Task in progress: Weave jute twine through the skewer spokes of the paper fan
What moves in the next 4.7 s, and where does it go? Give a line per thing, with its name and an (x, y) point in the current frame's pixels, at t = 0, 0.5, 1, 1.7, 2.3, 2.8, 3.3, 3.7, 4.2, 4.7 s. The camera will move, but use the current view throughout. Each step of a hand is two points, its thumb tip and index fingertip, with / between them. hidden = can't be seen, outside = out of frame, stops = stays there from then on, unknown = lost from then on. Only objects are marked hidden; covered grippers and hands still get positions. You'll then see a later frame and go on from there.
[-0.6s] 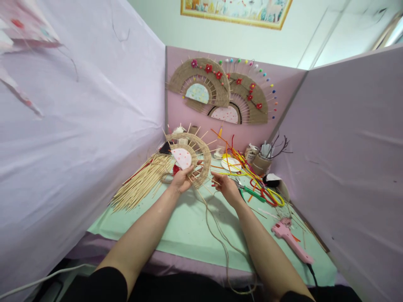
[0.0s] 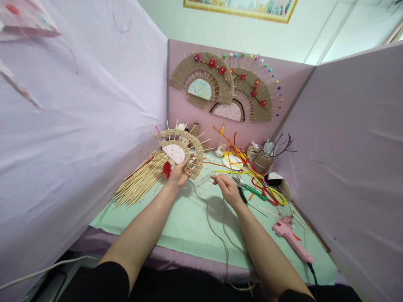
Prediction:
jute-woven paper fan with skewer spokes: (181, 152) (185, 155) (190, 153) (188, 152) (188, 153) (194, 158) (186, 155) (183, 153) (180, 153) (178, 153)
jute twine strand: (208, 211) (208, 215) (209, 218) (210, 215) (219, 173) (213, 183) (207, 184) (207, 183) (208, 184) (205, 179)
left hand: (189, 158)/(189, 153) (190, 160)/(196, 155) (188, 156)/(201, 154) (184, 156)/(196, 152) (186, 156)/(197, 152) (193, 160)/(206, 159) (188, 157)/(201, 155) (182, 155)/(198, 157) (180, 154)/(196, 156) (183, 154)/(192, 155)
right hand: (217, 178)/(211, 179) (207, 184)/(199, 181) (205, 175)/(205, 181) (211, 179)/(214, 181) (227, 165)/(226, 159) (211, 176)/(209, 170) (210, 181)/(205, 177) (211, 182)/(205, 176) (214, 181)/(209, 177) (211, 182)/(209, 186)

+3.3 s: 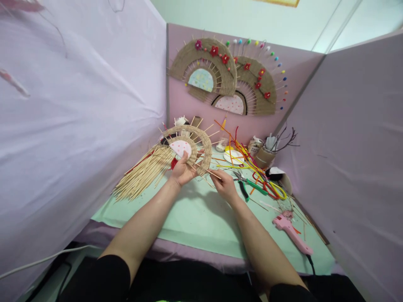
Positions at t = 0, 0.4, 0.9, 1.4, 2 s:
jute-woven paper fan with skewer spokes: (187, 148) (184, 147) (181, 147) (178, 147) (186, 151)
left hand: (188, 151)/(202, 149) (182, 149)/(200, 151) (181, 148)/(197, 150) (184, 148)/(193, 149) (188, 151)/(199, 152)
right hand: (212, 176)/(206, 171) (212, 176)/(207, 170) (215, 175)/(210, 172) (213, 176)/(211, 180) (206, 178)/(205, 184)

